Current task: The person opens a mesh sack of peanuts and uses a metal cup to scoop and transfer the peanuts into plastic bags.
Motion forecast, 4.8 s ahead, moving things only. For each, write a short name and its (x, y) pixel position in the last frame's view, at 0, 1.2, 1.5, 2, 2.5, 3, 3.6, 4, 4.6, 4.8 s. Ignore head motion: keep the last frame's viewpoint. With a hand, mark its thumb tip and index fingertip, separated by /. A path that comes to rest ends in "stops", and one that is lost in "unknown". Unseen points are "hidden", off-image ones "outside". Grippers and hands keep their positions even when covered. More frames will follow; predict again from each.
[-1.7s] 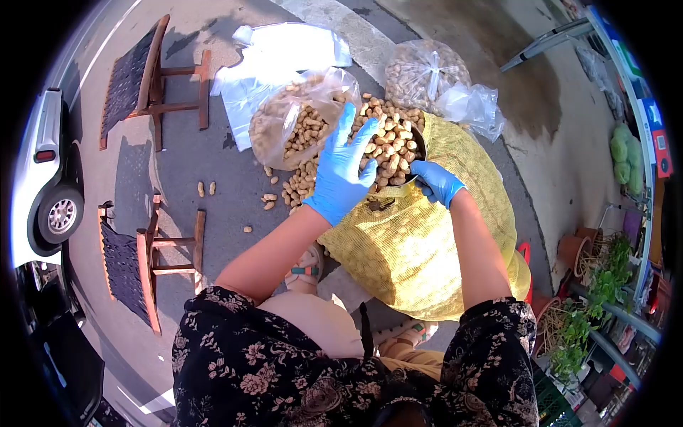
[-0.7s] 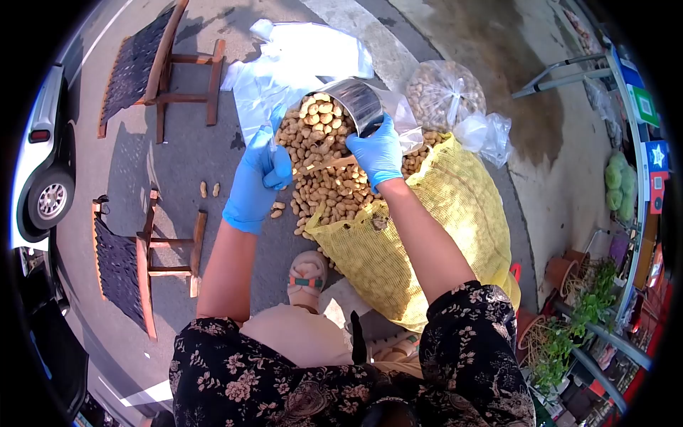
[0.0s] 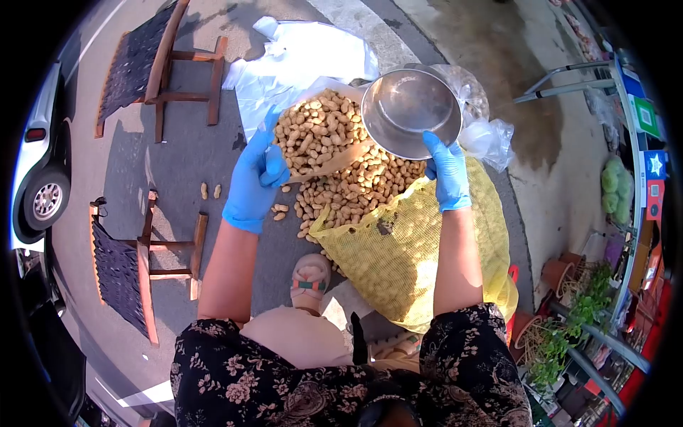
metal cup: (411, 113) (395, 189) stops
clear plastic bag of peanuts: (320, 131) (347, 90) (396, 45) (398, 53) stops
clear plastic bag: hidden hidden hidden hidden hidden (362, 126) (358, 209) (344, 210) (309, 217) (305, 234)
stack of white plastic bags: (299, 62) (299, 62) (299, 62) (299, 62) (299, 76) (307, 90) (311, 72) (304, 77) stops
left hand: (266, 132)/(280, 112) (321, 8)/(337, 13) outside (348, 81)/(340, 57) (292, 109)/(290, 108) (341, 107)/(358, 115) (324, 77)/(314, 54) (336, 210)/(344, 208) (276, 212)/(286, 202) (293, 237)/(300, 221)
right hand: (427, 135)/(426, 135) (449, 74)/(437, 67) (468, 24)/(457, 20) (431, 88)/(428, 83) (372, 128)/(364, 123) (375, 196)/(372, 194) (377, 288)/(377, 287) (450, 180)/(412, 176) (336, 273)/(329, 261) (336, 239)/(323, 242)

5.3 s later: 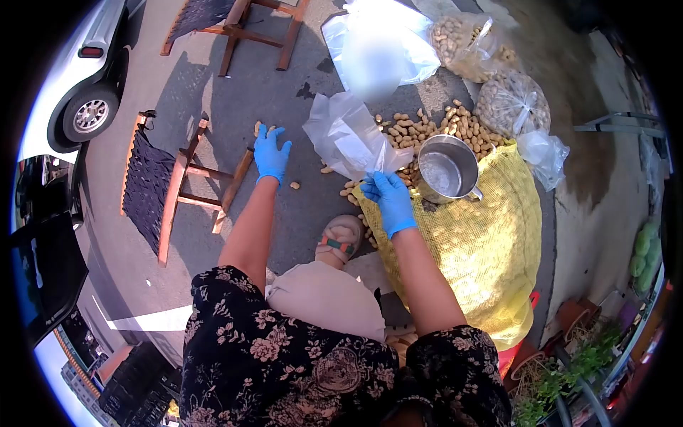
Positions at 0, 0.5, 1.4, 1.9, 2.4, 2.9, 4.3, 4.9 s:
clear plastic bag: (352, 137) (348, 129) (402, 150) (418, 143) (435, 152) (439, 165) (392, 159) (388, 171)
pair of peanuts: (263, 129) (270, 129) (386, 135) (401, 168) (402, 160) hidden hidden hidden
left hand: (287, 143)/(277, 128) (277, 134)/(273, 122) (407, 147)/(407, 137) (421, 174)/(423, 161) (426, 179)/(434, 165) (432, 211)/(429, 204) (439, 205)/(442, 202) (396, 143)/(379, 98)
right hand: (376, 173)/(371, 173) (381, 160)/(380, 162) (448, 156)/(449, 149) (468, 182)/(462, 176) (513, 189)/(507, 163) (504, 197)/(483, 206) (472, 202)/(458, 199) (449, 200)/(430, 204)

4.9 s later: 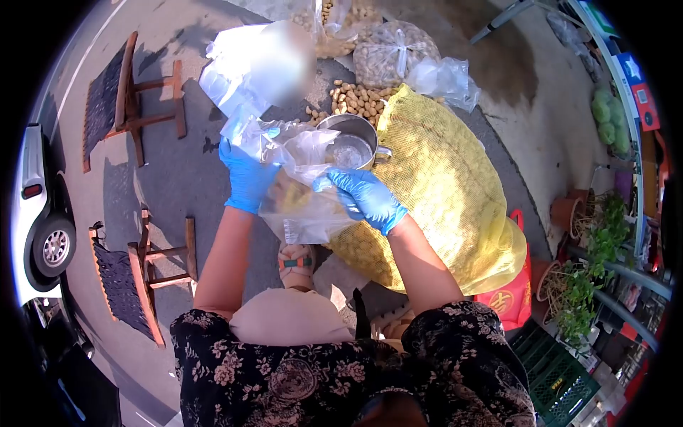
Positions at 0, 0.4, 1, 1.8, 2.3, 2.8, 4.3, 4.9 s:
metal cup: (348, 143) (348, 143) (338, 143) (348, 105) (362, 109) (352, 126) (285, 172) (237, 120)
clear plastic bag: (299, 176) (235, 168) (234, 155) (234, 155) (234, 155) (234, 155) (234, 155) (215, 150)
yellow mesh sack of peanuts: (432, 192) (432, 192) (432, 192) (430, 205) (418, 207) (417, 204) (395, 197) (395, 197)
left hand: (277, 150)/(239, 124) (161, 153)/(158, 151) (243, 204)/(223, 201) (366, 275)/(382, 260) (335, 227)/(315, 194) (341, 227)/(300, 193) (217, 184)/(190, 182) (202, 168)/(210, 167)
right hand: (335, 172)/(320, 186) (266, 126)/(264, 119) (363, 138)/(385, 122) (376, 113)/(364, 82) (373, 144)/(381, 107) (379, 146)/(366, 121) (313, 175)/(312, 163) (226, 146)/(220, 117)

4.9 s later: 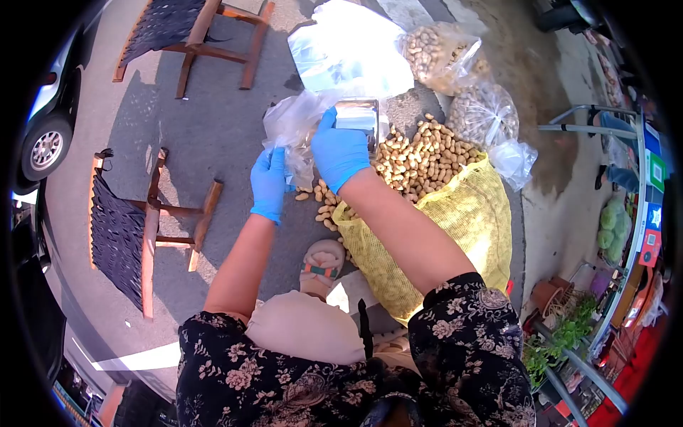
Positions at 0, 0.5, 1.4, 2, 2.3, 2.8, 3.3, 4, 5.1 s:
metal cup: (353, 122) (361, 134) (457, 138) (409, 189) (409, 207) (422, 198) (409, 222) (423, 214) (337, 104)
clear plastic bag: (296, 130) (302, 129) (319, 131) (319, 131) (319, 131) (319, 131) (319, 131) (319, 131) (282, 114)
yellow mesh sack of peanuts: (438, 235) (438, 235) (461, 256) (457, 253) (457, 253) (447, 255) (447, 253) (426, 249) (426, 249)
left hand: (281, 149)/(288, 151) (268, 142)/(270, 139) (415, 280)/(407, 274) (370, 237)/(365, 189) (380, 253)/(363, 206) (399, 251)/(375, 206) (392, 250)/(360, 208) (382, 215)/(385, 185) (285, 144)/(288, 116)
right hand: (325, 140)/(335, 106) (380, 149)/(396, 118) (465, 165)/(495, 148) (429, 206)/(440, 182) (425, 223)/(436, 197) (445, 217)/(454, 189) (412, 247)/(439, 225) (437, 233)/(430, 233) (315, 136)/(320, 117)

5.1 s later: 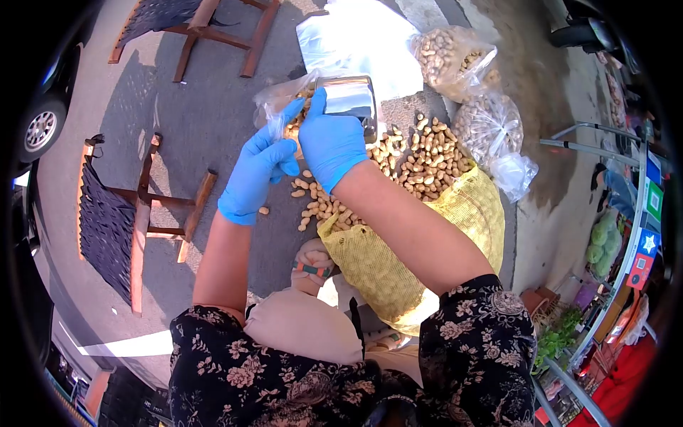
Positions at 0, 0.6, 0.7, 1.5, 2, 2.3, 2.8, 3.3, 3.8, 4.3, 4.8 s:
metal cup: (347, 105) (406, 147) (432, 170) (468, 188) (445, 240) (429, 253) (423, 254) (433, 242) (425, 217) (391, 180) (383, 165)
clear plastic bag: (286, 109) (312, 117) (319, 122) (319, 122) (319, 122) (319, 122) (319, 122) (319, 122) (319, 122) (321, 116) (312, 112)
yellow mesh sack of peanuts: (416, 251) (416, 251) (416, 251) (435, 261) (438, 262) (440, 263) (419, 252) stops
left hand: (291, 146)/(295, 114) (287, 142)/(280, 118) (297, 156)/(283, 128) (418, 317)/(432, 306) (403, 271)/(415, 253) (371, 278)/(375, 232) (398, 275)/(397, 247) (426, 270)/(440, 236) (383, 183)/(362, 152) (318, 146)/(324, 147) (327, 129)/(327, 122)
right hand: (322, 136)/(327, 116) (418, 164)/(441, 140) (447, 181)/(472, 171) (474, 200)/(492, 178) (451, 254)/(460, 232) (429, 266)/(442, 243) (418, 273)/(443, 249) (441, 257)/(453, 242) (436, 238)/(441, 217) (415, 198)/(423, 177) (409, 178)/(416, 162)

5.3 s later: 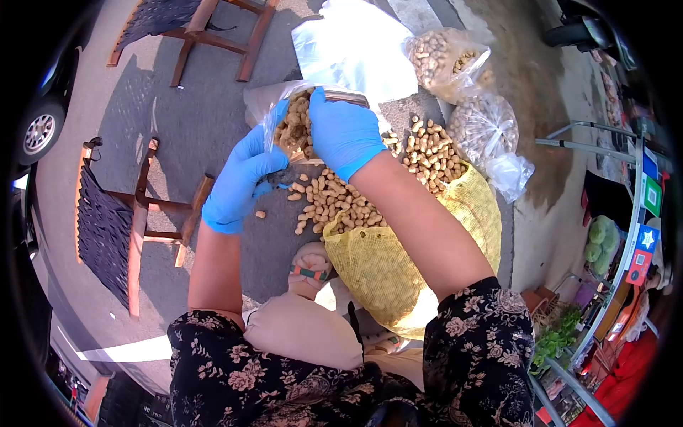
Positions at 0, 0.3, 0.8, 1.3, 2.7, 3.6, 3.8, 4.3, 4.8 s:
metal cup: (339, 109) (355, 106) (423, 186) (432, 206) (427, 208) (416, 193) (435, 143) (390, 146) (388, 185)
clear plastic bag: (288, 121) (291, 119) (314, 122) (311, 129) (287, 101) stops
left hand: (283, 151)/(287, 113) (278, 146)/(286, 108) (272, 116)/(286, 90) (256, 139)/(274, 115) (353, 182)/(348, 143) (351, 194)/(333, 165) (328, 199)/(298, 167) (367, 195)/(332, 155) (395, 217)/(387, 182)
right hand: (323, 123)/(327, 107) (325, 124)/(333, 94) (441, 191)/(446, 183) (383, 142)/(403, 131) (438, 223)/(452, 217) (424, 216)/(416, 223) (443, 169)/(451, 173) (405, 172)/(426, 159) (391, 217)/(406, 210)

